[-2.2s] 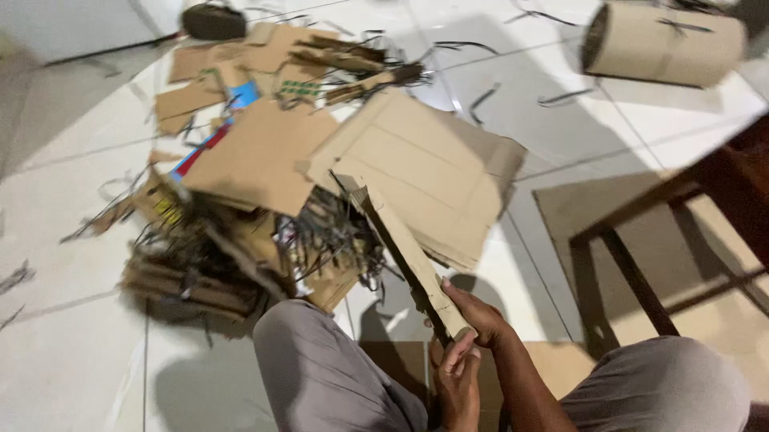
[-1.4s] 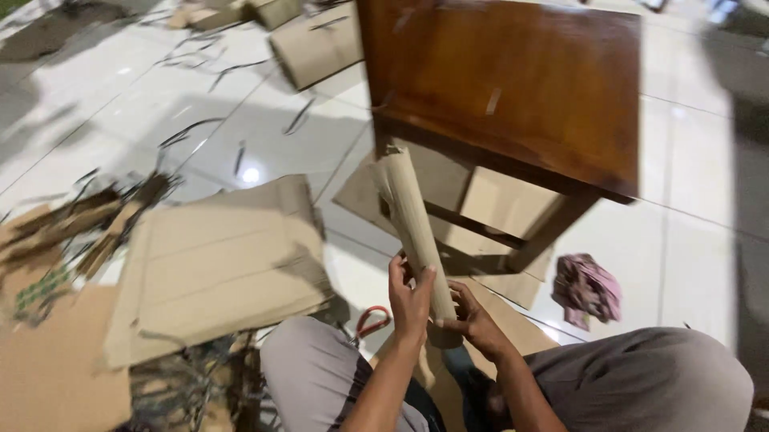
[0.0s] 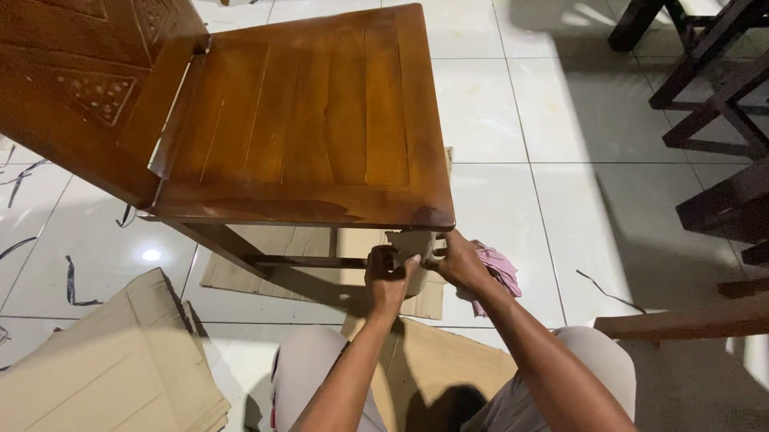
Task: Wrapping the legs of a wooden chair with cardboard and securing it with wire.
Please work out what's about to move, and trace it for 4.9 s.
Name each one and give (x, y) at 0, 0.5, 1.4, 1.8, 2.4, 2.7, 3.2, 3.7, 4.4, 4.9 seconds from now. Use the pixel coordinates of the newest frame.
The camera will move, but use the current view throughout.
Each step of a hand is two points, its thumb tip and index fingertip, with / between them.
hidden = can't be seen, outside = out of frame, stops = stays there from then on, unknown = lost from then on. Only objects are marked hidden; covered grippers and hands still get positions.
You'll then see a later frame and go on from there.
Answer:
curled cardboard strip: (412, 252) (410, 253) (409, 257) (400, 260) (389, 250) stops
thin black wire tie: (608, 293) (608, 293) (608, 293) (608, 293) (608, 293) (608, 293) (608, 293) (608, 293) (608, 293) (631, 267)
left hand: (420, 259)/(398, 254) (432, 254)/(406, 237) (448, 245)/(429, 240) (436, 261)/(381, 241) (480, 309)/(440, 298) (556, 356)/(541, 336) (579, 355)/(590, 354) (584, 335)/(583, 323) (590, 312)/(587, 290) (586, 306)/(580, 286)
right hand: (422, 265)/(432, 232) (422, 258)/(421, 239) (420, 264)/(426, 269) (431, 289)/(442, 247) (512, 362)/(519, 331) (544, 393)/(552, 372) (569, 395)/(572, 388) (572, 357)/(573, 345) (589, 278)/(607, 273) (612, 269)/(619, 262)

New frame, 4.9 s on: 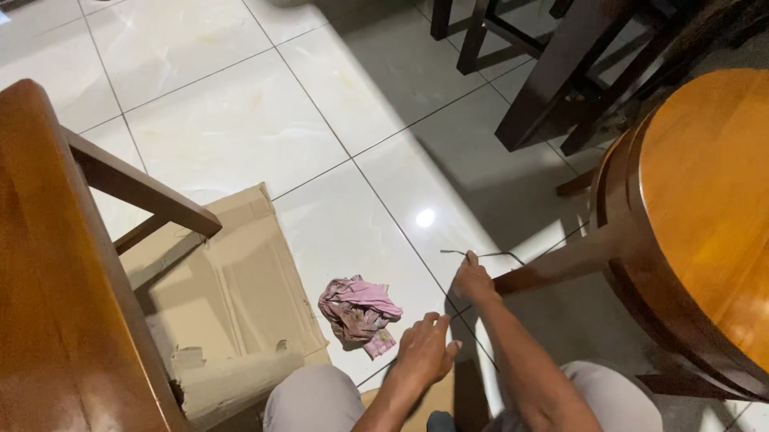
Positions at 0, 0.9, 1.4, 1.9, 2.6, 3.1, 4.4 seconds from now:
curled cardboard strip: (234, 382) (234, 382) (234, 382) (234, 382) (229, 406) (221, 408) (198, 429)
thin black wire tie: (478, 254) (376, 332) (355, 363) (295, 406) (226, 424) hidden outside
left hand: (455, 345)/(443, 320) (370, 340)/(373, 336) (321, 356)/(332, 365) (250, 425)/(269, 415) outside outside/(168, 426) outside
right hand: (464, 271)/(468, 258) (376, 356)/(382, 347) (355, 366)/(356, 371) (307, 408)/(315, 408) (221, 425)/outside outside outside

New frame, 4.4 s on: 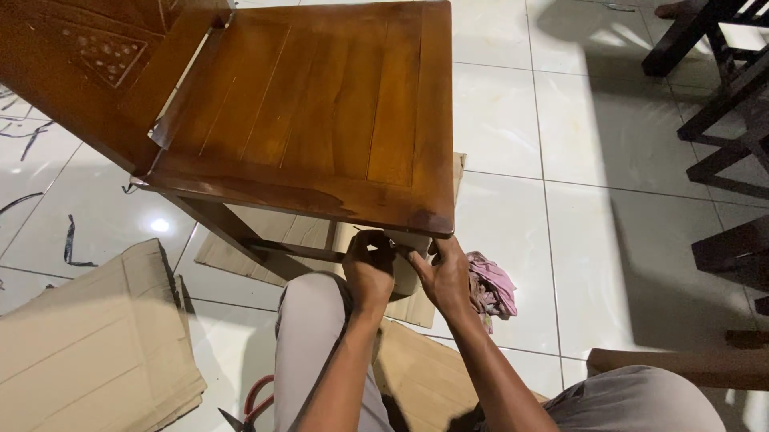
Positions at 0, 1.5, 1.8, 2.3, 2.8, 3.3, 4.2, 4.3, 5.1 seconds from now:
thin black wire tie: (396, 245) (421, 262) (423, 266) (423, 273) (425, 262) (430, 268) (428, 261) (429, 260) (422, 255)
left hand: (390, 242)/(389, 241) (413, 263)/(414, 264) (418, 260)/(413, 262) (422, 262)/(417, 262) (423, 264)/(425, 266) (425, 269)/(425, 260) (429, 268)/(428, 269) (428, 268)/(426, 269) (417, 258)/(422, 267)
right hand: (412, 252)/(423, 241) (427, 269)/(422, 266) (427, 272)/(425, 274) (415, 290)/(417, 294) (428, 271)/(427, 276) (443, 277)/(443, 284) (438, 275)/(438, 264) (446, 276)/(444, 269) (434, 261)/(428, 261)

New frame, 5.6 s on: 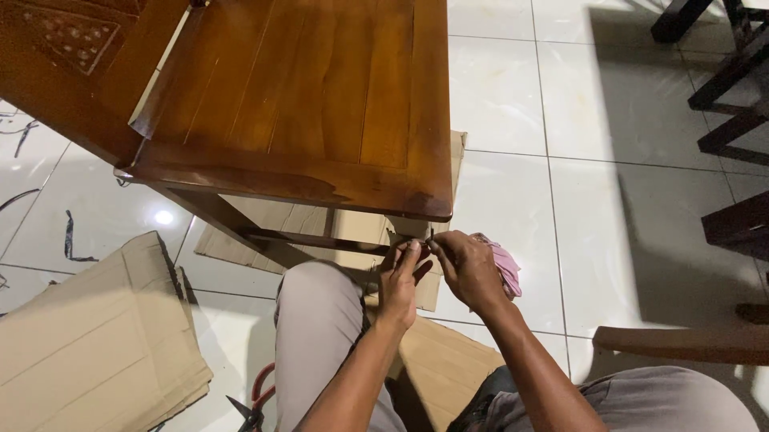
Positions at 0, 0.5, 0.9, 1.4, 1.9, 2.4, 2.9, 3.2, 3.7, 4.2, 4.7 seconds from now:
left hand: (419, 242)/(420, 243) (425, 248)/(423, 240) (427, 257)/(425, 256) (411, 255)/(415, 261) (409, 263)/(422, 255) (405, 255)/(413, 265) (402, 265)/(405, 264) (411, 266)/(412, 273) (407, 249)/(417, 256) (414, 245)/(412, 250) (414, 244)/(412, 247)
right hand: (434, 247)/(430, 242) (438, 255)/(428, 244) (445, 261)/(431, 249) (446, 226)/(445, 220) (444, 256)/(437, 253) (445, 242)/(434, 244) (441, 249)/(430, 241) (429, 254)/(419, 243) (423, 250)/(418, 244) (427, 250)/(422, 245) (423, 244)/(421, 239)

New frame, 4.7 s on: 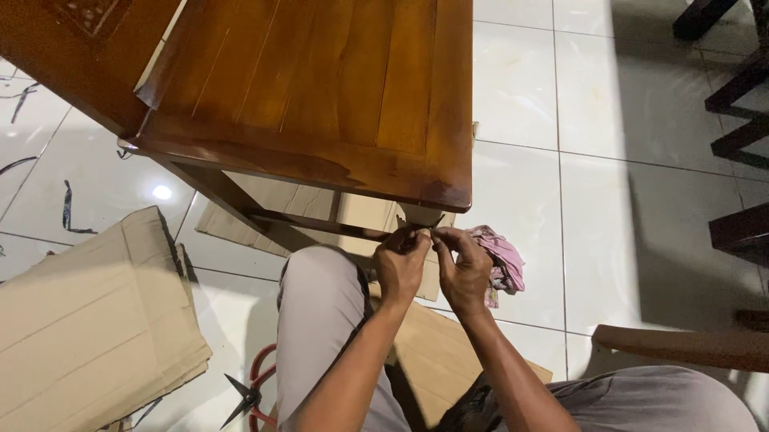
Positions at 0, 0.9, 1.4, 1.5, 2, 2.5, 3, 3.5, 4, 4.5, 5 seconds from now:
curled cardboard strip: (419, 217) (419, 217) (419, 217) (419, 217) (419, 217) (419, 217) (419, 217) (419, 217) (419, 217) (419, 234) (419, 231)
thin black wire tie: (429, 232) (431, 240) (435, 232) (436, 231) (435, 236) (436, 240) (439, 242) (439, 244) (438, 238) (426, 238) (432, 238)
left hand: (425, 235)/(423, 238) (421, 248)/(429, 245) (431, 243)/(433, 237) (420, 251)/(420, 247) (428, 236)/(430, 233) (424, 234)/(425, 234) (443, 251)/(440, 251) (446, 237)/(445, 240) (436, 255)/(435, 248) (431, 262)/(425, 269) (439, 242)/(433, 268)
right hand: (436, 235)/(433, 230) (435, 239)/(432, 234) (437, 236)/(430, 235) (435, 233)/(430, 234) (443, 239)/(440, 242) (448, 253)/(443, 264) (447, 262)/(444, 271) (435, 268)/(433, 278) (470, 250)/(455, 250) (424, 257)/(437, 226) (425, 248)/(429, 230)

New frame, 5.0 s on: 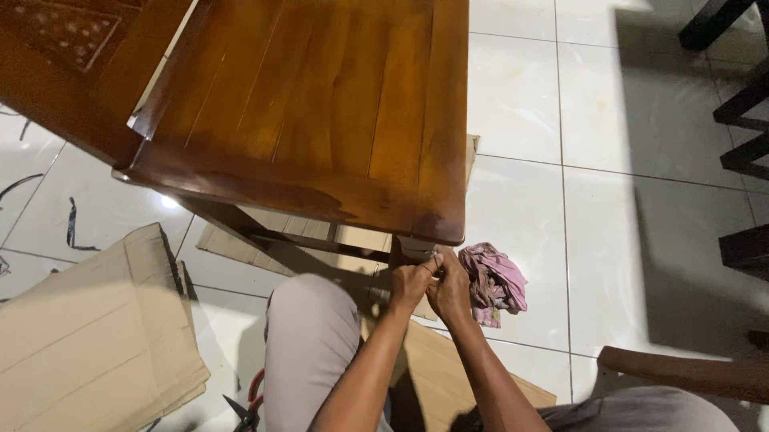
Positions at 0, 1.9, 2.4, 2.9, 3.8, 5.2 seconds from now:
curled cardboard strip: (416, 250) hidden hidden (395, 255) hidden hidden
large creased cardboard sheet: (99, 334) (99, 334) (99, 334) (99, 334) (99, 334) (61, 401)
right hand: (423, 264)/(427, 246) (397, 270)/(409, 267) (410, 267)/(422, 273) (373, 306)/(397, 290) outside/(266, 421) (169, 423)/(188, 397)

